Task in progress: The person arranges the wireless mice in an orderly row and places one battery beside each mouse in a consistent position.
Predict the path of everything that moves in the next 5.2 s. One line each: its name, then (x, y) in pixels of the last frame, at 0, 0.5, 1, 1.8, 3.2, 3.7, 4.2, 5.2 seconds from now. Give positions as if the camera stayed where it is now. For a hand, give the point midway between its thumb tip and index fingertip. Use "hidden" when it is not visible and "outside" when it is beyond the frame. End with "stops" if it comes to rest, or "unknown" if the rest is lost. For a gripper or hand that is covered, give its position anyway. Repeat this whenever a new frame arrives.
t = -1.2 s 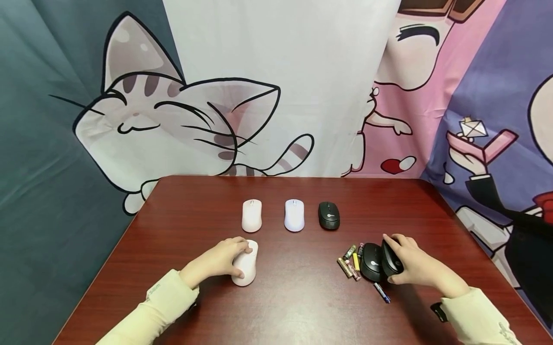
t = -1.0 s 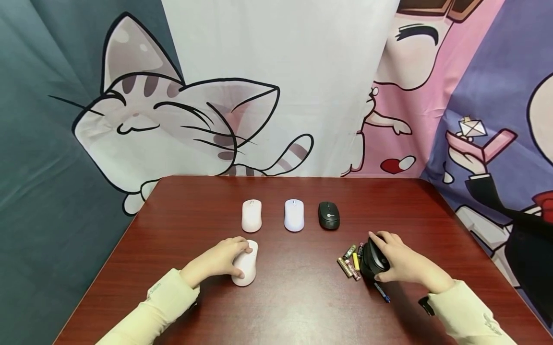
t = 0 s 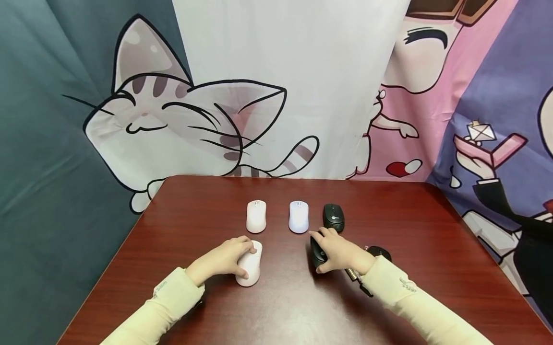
black wireless mouse: (319, 254) (296, 262) (293, 268) (295, 268) (299, 269) stops
black wireless mouse: (379, 256) (379, 256) (379, 256) (379, 256) (379, 256) (379, 266) (373, 260) (361, 250)
right hand: (314, 252) (290, 264) (287, 270) (288, 272) (365, 238) (368, 255) unknown

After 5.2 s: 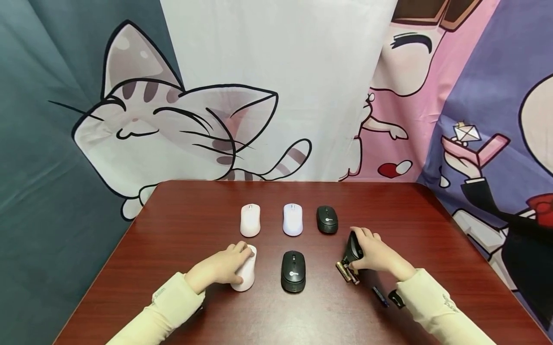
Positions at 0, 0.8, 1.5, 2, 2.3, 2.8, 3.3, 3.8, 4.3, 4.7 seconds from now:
black wireless mouse: (353, 250) (320, 262) (323, 268) (328, 268) (332, 268) (334, 269) stops
left hand: (245, 271) (249, 267) (249, 267) (249, 266) (249, 267) (248, 267) (249, 267) (255, 262) (292, 250) (331, 264)
right hand: (351, 249) (315, 262) (317, 271) (322, 271) (326, 271) (329, 271) (329, 271) (333, 260) (373, 240) (392, 236)

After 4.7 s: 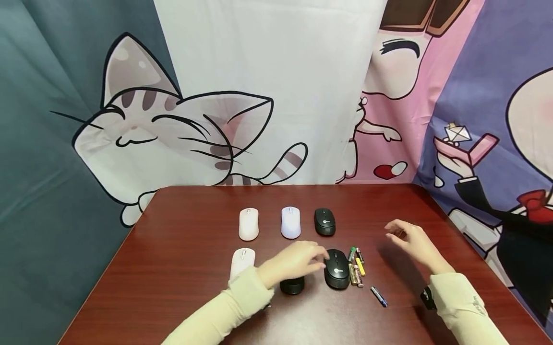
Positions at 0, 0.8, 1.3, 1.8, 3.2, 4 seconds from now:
blue battery: (379, 297) (386, 302) hidden hidden (290, 227) (236, 223)
left hand: (328, 264) (389, 303) (392, 305) (389, 303) (294, 229) (238, 225)
right hand: (388, 235) (401, 227) (405, 228) (405, 230) (378, 216) (328, 208)

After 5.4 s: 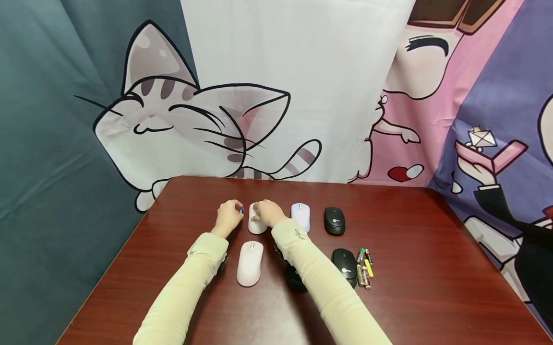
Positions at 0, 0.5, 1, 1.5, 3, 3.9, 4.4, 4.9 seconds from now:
blue battery: (240, 210) (242, 210) (245, 211) hidden (247, 219) stops
left hand: (241, 211) (244, 213) (245, 214) (246, 214) (237, 207) (284, 229) (319, 248) (353, 259)
right hand: (251, 214) (251, 215) (251, 215) (251, 215) (268, 200) (340, 221) (365, 224) (381, 230)

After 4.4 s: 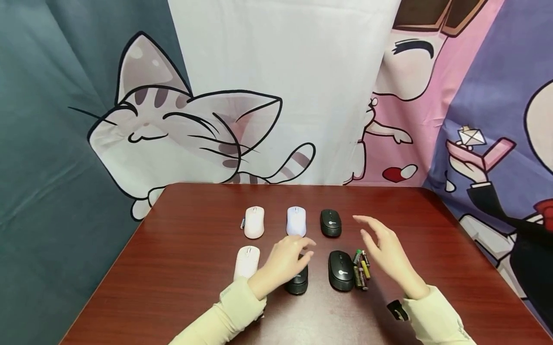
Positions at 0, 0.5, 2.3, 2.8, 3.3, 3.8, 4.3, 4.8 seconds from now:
green battery: (357, 257) (357, 257) hidden hidden hidden (349, 242) (330, 218) (310, 223)
left hand: (313, 251) (348, 261) unknown
right hand: (358, 225) (373, 230) (388, 232) (387, 232) (383, 232) (379, 230) (373, 228) (360, 221)

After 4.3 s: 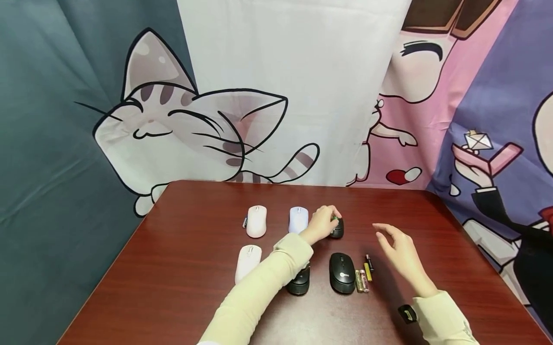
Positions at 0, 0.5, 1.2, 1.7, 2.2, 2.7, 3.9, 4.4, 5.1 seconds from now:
green battery: (334, 219) (312, 223) (287, 216) (285, 217) hidden hidden (288, 219) stops
left hand: (339, 220) (318, 217) (292, 214) (287, 218) (286, 218) (287, 217) (286, 215) (283, 214) (309, 216)
right hand: (376, 231) (363, 223) (324, 215) (299, 216) (291, 222) (292, 221) (291, 222) (291, 217) (325, 200)

